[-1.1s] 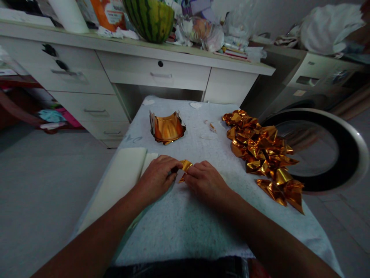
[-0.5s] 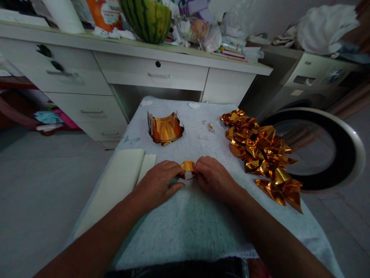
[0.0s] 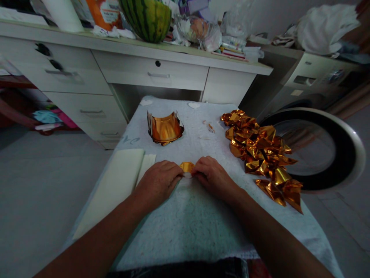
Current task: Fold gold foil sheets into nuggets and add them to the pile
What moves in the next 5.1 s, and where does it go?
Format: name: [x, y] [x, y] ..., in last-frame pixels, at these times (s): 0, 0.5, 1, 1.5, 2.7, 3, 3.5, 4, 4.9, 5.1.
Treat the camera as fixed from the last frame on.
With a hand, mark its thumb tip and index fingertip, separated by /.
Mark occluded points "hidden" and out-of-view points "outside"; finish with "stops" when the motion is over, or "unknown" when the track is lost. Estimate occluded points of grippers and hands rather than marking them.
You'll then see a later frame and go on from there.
left hand: [181, 177]/[182, 178] [180, 175]/[183, 177] [181, 174]/[180, 177] [180, 172]/[178, 176] [180, 174]/[177, 179] [180, 172]/[176, 176] [180, 172]/[173, 176] [178, 172]/[180, 173] stops
right hand: [196, 174]/[192, 176] [195, 174]/[191, 175] [195, 173]/[193, 175] [196, 174]/[196, 175] [196, 172]/[197, 176] [196, 170]/[199, 176] [196, 169]/[200, 175] [195, 171]/[191, 176] [189, 173]/[189, 173] [184, 174]/[189, 172]

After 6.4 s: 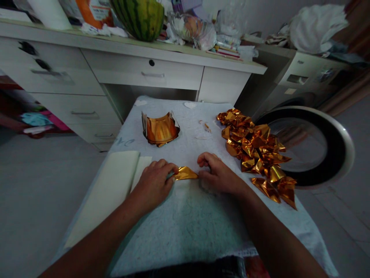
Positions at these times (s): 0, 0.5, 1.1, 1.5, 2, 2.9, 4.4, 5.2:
left hand: [174, 177]/[178, 174] [177, 177]/[178, 173] [174, 173]/[180, 172] [177, 169]/[181, 166] [176, 168]/[181, 165] [174, 169]/[180, 166] [173, 168]/[178, 163] [176, 170]/[181, 167]
right hand: [202, 172]/[198, 166] [195, 175]/[191, 174] [192, 170]/[191, 170] [194, 172]/[189, 170] [194, 170]/[188, 169] [192, 171]/[190, 169] [189, 170]/[185, 168] [191, 167]/[188, 168]

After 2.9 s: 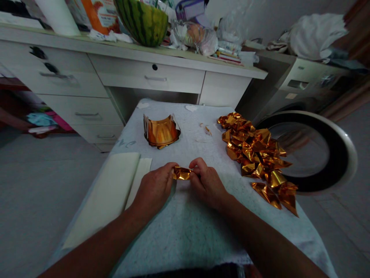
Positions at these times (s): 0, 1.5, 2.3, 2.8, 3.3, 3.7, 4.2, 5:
small folded gold foil nugget: [182, 173] [182, 171] [183, 173] [182, 173] [182, 170] [180, 168] [226, 135] [259, 139]
left hand: [173, 172]/[179, 169] [173, 171]/[178, 166] [175, 173]/[181, 169] [175, 174]/[181, 167] [172, 169]/[177, 163] [172, 166]/[177, 164] [177, 165]/[175, 156] [181, 171]/[180, 161]
right hand: [192, 174]/[189, 172] [189, 173]/[185, 171] [190, 169]/[187, 171] [190, 170]/[187, 171] [191, 169]/[191, 166] [193, 174]/[187, 175] [229, 150]/[227, 141] [248, 145]/[261, 132]

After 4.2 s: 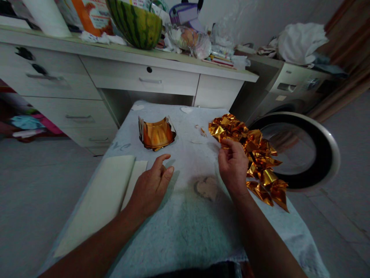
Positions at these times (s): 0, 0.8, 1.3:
small folded gold foil nugget: [220, 136] [251, 140] hidden
left hand: [173, 167]/[171, 158] [177, 173]/[176, 163] [181, 188]/[186, 186]
right hand: [223, 151]/[221, 142] [241, 145]/[253, 132] [202, 161]/[195, 158]

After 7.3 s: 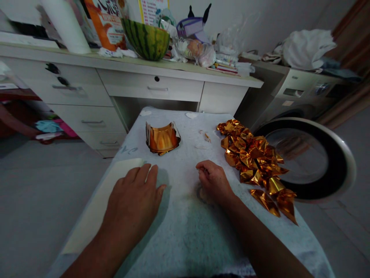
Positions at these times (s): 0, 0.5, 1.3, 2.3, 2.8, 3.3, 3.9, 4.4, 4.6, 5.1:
gold foil sheet with white back: hidden [162, 136] [163, 138] [162, 138] [163, 159] [195, 174] [194, 179] [194, 174] [193, 175] [188, 181]
left hand: [160, 185]/[155, 169] [169, 150]/[169, 143] [170, 151]/[169, 151] [167, 151]/[167, 154] [164, 172]/[166, 172] [176, 188]/[185, 185] [178, 183]/[175, 163] [177, 181]/[180, 173] [177, 183]/[181, 165] [177, 193]/[187, 184]
right hand: [202, 171]/[195, 170] [201, 172]/[195, 170] [202, 172]/[195, 170] [202, 172]/[195, 170] [203, 172]/[198, 164] [208, 163]/[205, 159] [209, 160]/[211, 164] [211, 164]/[209, 161] [209, 170]/[209, 165] [205, 179]/[200, 178]

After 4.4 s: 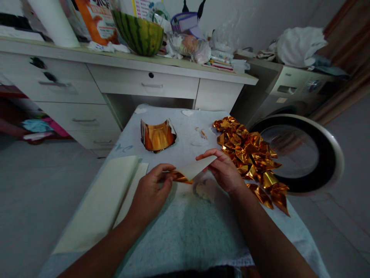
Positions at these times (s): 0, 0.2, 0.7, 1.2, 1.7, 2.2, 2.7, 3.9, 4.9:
gold foil sheet with white back: [190, 170] [188, 171] [183, 177] [181, 180] [181, 182] [178, 181] [179, 180] stops
left hand: [172, 177]/[175, 169] [172, 180]/[176, 162] [173, 189]/[182, 180] [176, 191]/[181, 190] [176, 185]/[175, 183] [165, 177]/[164, 178] [166, 175]/[164, 171] [174, 169]/[175, 173] [173, 168]/[174, 172]
right hand: [206, 159]/[204, 157] [204, 165]/[204, 160] [200, 174]/[196, 173] [196, 183]/[193, 181] [190, 178]/[190, 182] [188, 174]/[188, 175] [189, 174]/[188, 166] [190, 168]/[193, 172] [190, 168]/[194, 174]

